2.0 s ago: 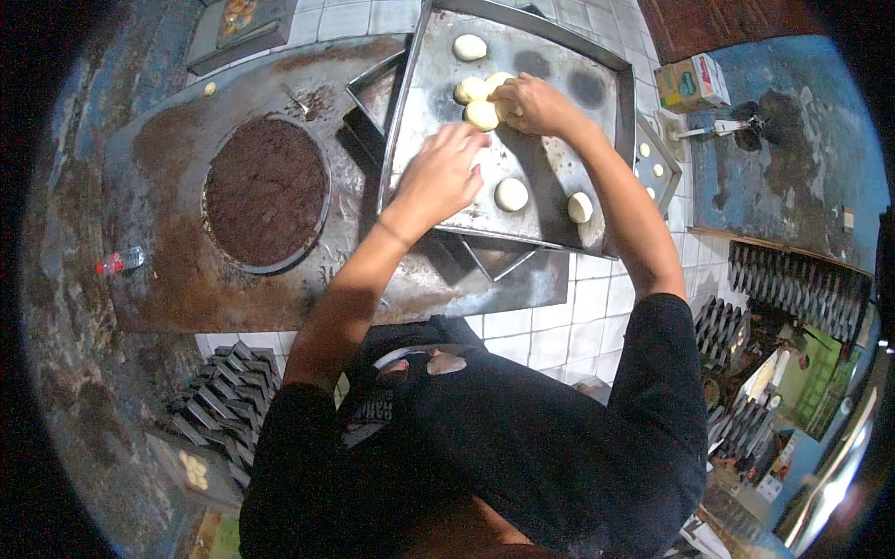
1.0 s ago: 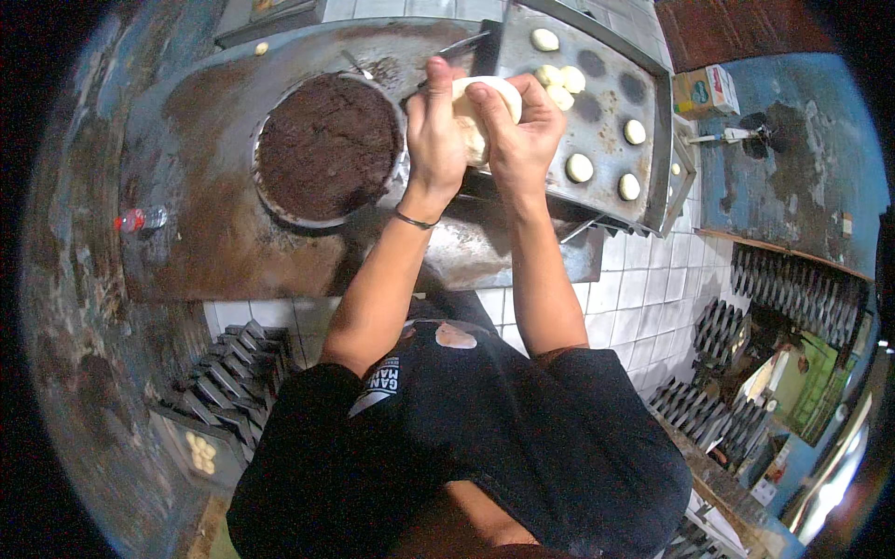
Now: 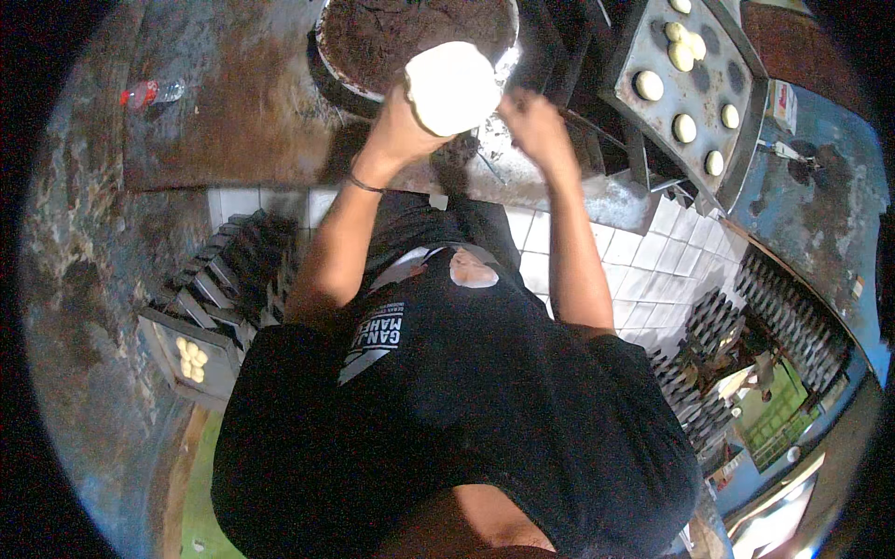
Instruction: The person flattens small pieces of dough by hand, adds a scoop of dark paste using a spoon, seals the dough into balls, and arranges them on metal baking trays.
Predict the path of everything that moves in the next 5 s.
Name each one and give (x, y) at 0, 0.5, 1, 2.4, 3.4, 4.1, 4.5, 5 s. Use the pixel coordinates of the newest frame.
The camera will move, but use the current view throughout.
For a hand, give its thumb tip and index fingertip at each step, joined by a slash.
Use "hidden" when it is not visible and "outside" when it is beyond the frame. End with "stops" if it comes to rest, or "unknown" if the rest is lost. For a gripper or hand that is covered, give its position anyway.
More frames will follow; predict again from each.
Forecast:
pale dough ball: (450, 88) (321, 123) (320, 122) (412, 107) (432, 96) (536, 58) (657, 83) (716, 130)
small metal spoon: (488, 164) (439, 101) (420, 83) (486, 164) stops
left hand: (471, 113)/(467, 71) (343, 126)/(330, 115) (340, 120)/(330, 111) (427, 137)/(431, 96) (439, 106)/(441, 65) (540, 53)/(517, 11) (704, 99)/(701, 82) (748, 171)/(760, 139)
right hand: (496, 95)/(515, 114) (456, 114)/(448, 93) (441, 92)/(424, 79) (411, 147)/(396, 63) (464, 95)/(458, 68) (565, 68)/(543, 53) (694, 102)/(640, 58) (705, 119)/(709, 99)

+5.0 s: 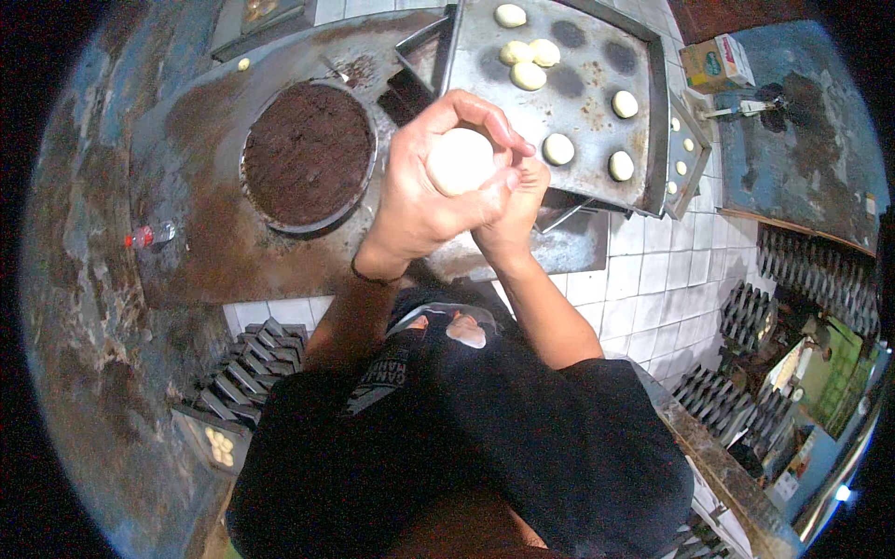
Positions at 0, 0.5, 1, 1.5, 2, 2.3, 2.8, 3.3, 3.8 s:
pale dough ball: (460, 162) (569, 157) (583, 69) (558, 37) (569, 37) stops
pale dough ball: (544, 52) (544, 52) (544, 52) (544, 52) (544, 52) (539, 55) (504, 86) (331, 148) (300, 227)
left hand: (510, 182)/(502, 135) (613, 181)/(602, 93) (580, 78)/(591, 41) (485, 80)/(467, 15) (449, 122)/(423, 65) (447, 136)/(422, 85) (471, 59)/(502, 75) (288, 94)/(340, 105) (329, 243)/(307, 203)
right hand: (465, 152)/(469, 125) (560, 167)/(548, 127) (574, 79)/(582, 53) (550, 44)/(561, 21) (562, 27)/(559, 13) (546, 65)/(536, 49) (520, 103)/(514, 88) (335, 102)/(343, 108) (321, 171)/(347, 190)

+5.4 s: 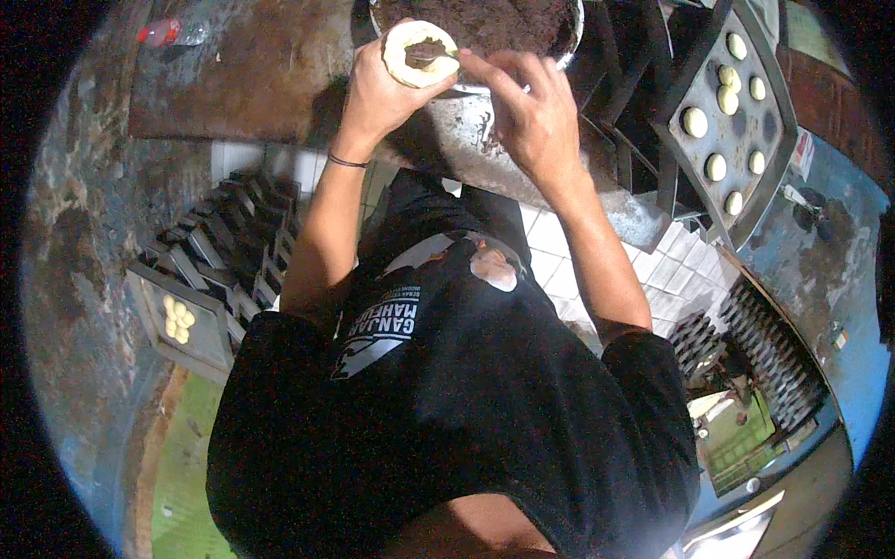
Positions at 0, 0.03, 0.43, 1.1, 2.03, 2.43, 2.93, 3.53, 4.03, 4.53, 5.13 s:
pale dough ball: (420, 53) (421, 54) (417, 58) (512, 103) (540, 90) (621, 81) (771, 194) (773, 173) (759, 119) (764, 121) (771, 128)
pale dough ball: (727, 99) (727, 99) (727, 99) (727, 99) (727, 99) (727, 99) (727, 99) (727, 99) (727, 99) (727, 99) (716, 84)
small metal spoon: (447, 57) (451, 59) (514, 127) (515, 164) stops
left hand: (456, 76)/(436, 48) (456, 74)/(436, 47) (451, 68)/(440, 58) (513, 142)/(529, 99) (545, 75)/(544, 69) (662, 91)/(642, 50) (789, 253)/(816, 212) (767, 178)/(793, 153) (718, 139)/(735, 88) (730, 123)/(744, 91) (709, 76)/(730, 73)
right hand: (501, 97)/(466, 59) (501, 103)/(467, 62) (520, 149)/(523, 136) (528, 120)/(531, 93) (536, 121)/(569, 52) (636, 117)/(628, 88) (756, 223)/(765, 194) (775, 182)/(788, 164) (749, 110)/(765, 109) (766, 113)/(772, 108) (716, 98)/(714, 94)

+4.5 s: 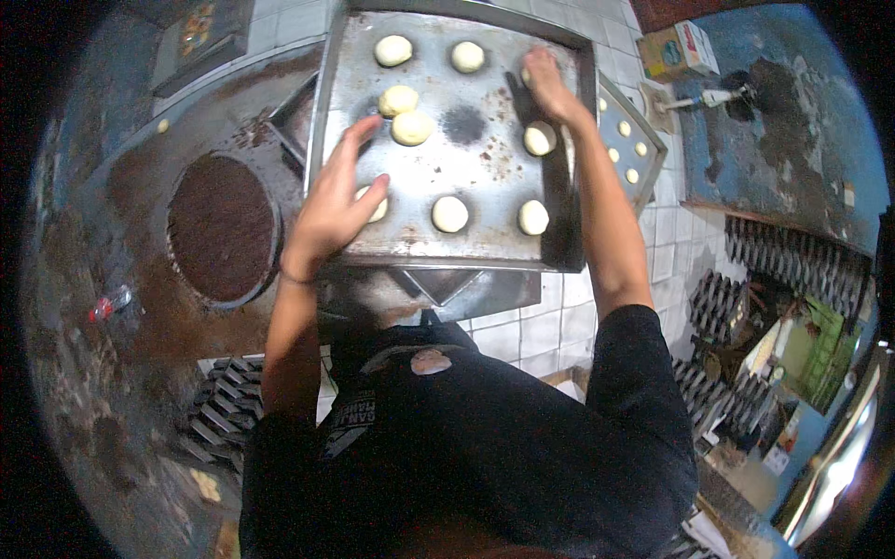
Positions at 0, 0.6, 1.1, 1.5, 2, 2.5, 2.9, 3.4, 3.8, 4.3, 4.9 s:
pale dough ball: (411, 127) (399, 118) (289, 230) (176, 322) (208, 320) (190, 340) (192, 337) (189, 336) (188, 333) (186, 322) (218, 330)
small metal spoon: (335, 314) (335, 314) (335, 314) (335, 314) (335, 314) (268, 297) (237, 279) (240, 277) (220, 299) (197, 325) hidden
left hand: (382, 176)/(372, 120) (373, 127)/(400, 91) (240, 193)/(286, 199) (142, 309)/(161, 295) (224, 332)/(205, 307) (197, 343)/(195, 333) (200, 338)/(196, 329) (201, 340)/(194, 330) (201, 335)/(190, 326) (197, 325)/(186, 311) (230, 345)/(224, 321)
right hand: (519, 63)/(539, 44) (414, 131)/(416, 126) (286, 252)/(292, 222) (155, 285)/(164, 279) (225, 294)/(243, 276) (281, 302)/(276, 293) (246, 291)/(241, 282) (243, 282)/(240, 272) (223, 298)/(223, 296) (222, 341)/(196, 333) (220, 365)/(207, 326)

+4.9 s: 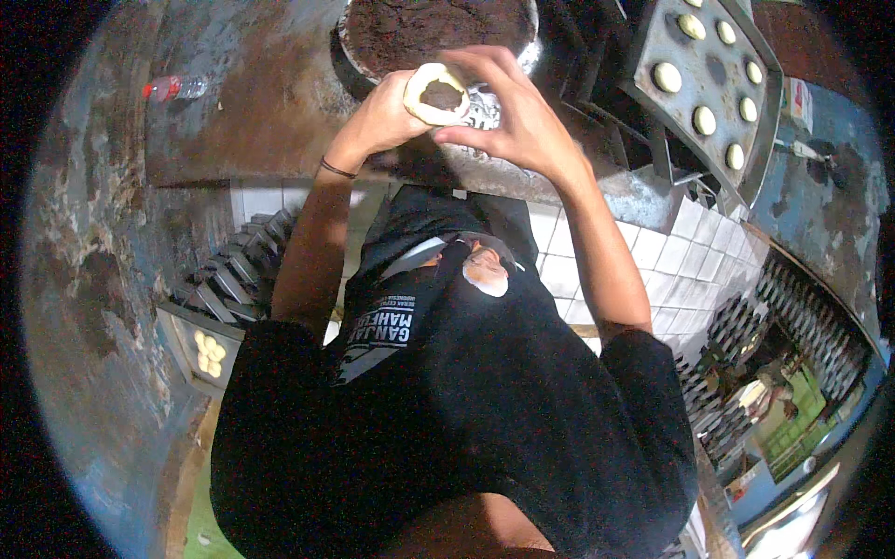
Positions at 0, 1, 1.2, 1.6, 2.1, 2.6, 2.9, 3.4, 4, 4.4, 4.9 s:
pale dough ball: (438, 95) (438, 53) (444, 49) (537, 31) (733, 97) (753, 99) (748, 83) (719, 75) stops
pale dough ball: (691, 27) (691, 27) (691, 27) (691, 27) (691, 27) (691, 27) (691, 27) (691, 27) (691, 29) (675, 29) (578, 10)
left hand: (449, 120)/(450, 91) (444, 58)/(459, 51) (449, 51)/(463, 46) (535, 16)/outside (758, 137)/(763, 85) (748, 118)/(763, 84) (729, 81)/(749, 44) (636, 25)/outside (590, 36)/outside (636, 10)/(633, 3) outside
right hand: (451, 127)/(462, 71) (472, 62)/(469, 31) (471, 66)/outside (561, 32)/(544, 25) (695, 91)/(694, 61) (758, 132)/(760, 108) (737, 84)/(740, 71) (722, 61)/(706, 46) (697, 46)/(692, 19) (686, 31)/(677, 23) outside

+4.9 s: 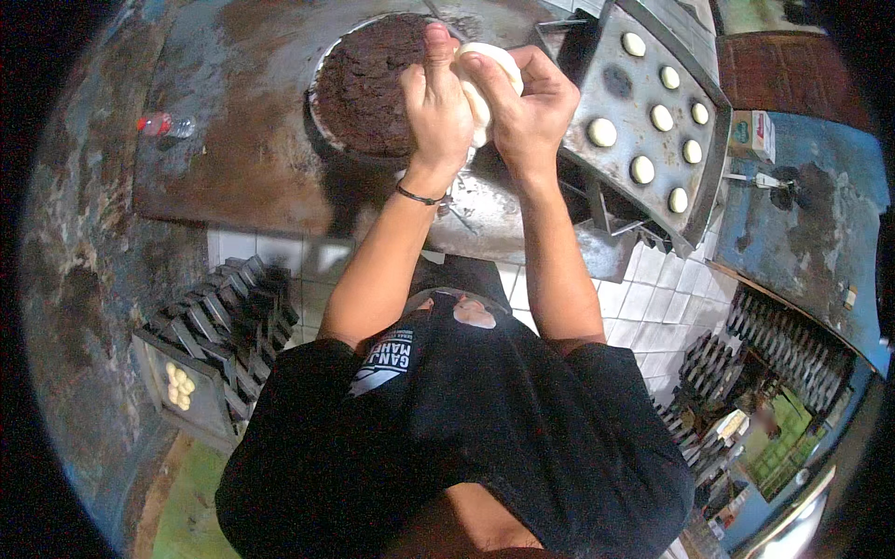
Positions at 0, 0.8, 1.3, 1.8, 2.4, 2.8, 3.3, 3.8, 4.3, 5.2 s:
pale dough ball: (484, 87) (388, 150) (266, 165) (268, 168) (283, 156) (311, 130) (343, 143) (391, 161) (385, 168) (449, 128)
small metal spoon: (460, 219) (458, 208) (397, 156) (379, 140) (367, 143) (323, 132) (455, 213) (457, 228) stops
left hand: (431, 32)/(474, 51) (405, 170)/(397, 138) (282, 178)/(270, 166) (289, 175)/(277, 167) (311, 163)/(292, 152) (334, 141)/(318, 119) (368, 151)/(357, 138) (403, 193)/(411, 155) (383, 149)/(398, 143) (441, 114)/(439, 96)
right hand: (475, 60)/(484, 64) (456, 188)/(472, 188) (417, 170)/(414, 159) (379, 156)/(383, 146) (376, 146)/(373, 141) (358, 162)/(335, 133) (456, 213)/(460, 203) (396, 178)/(406, 145) (378, 189)/(373, 122) (465, 126)/(463, 108)

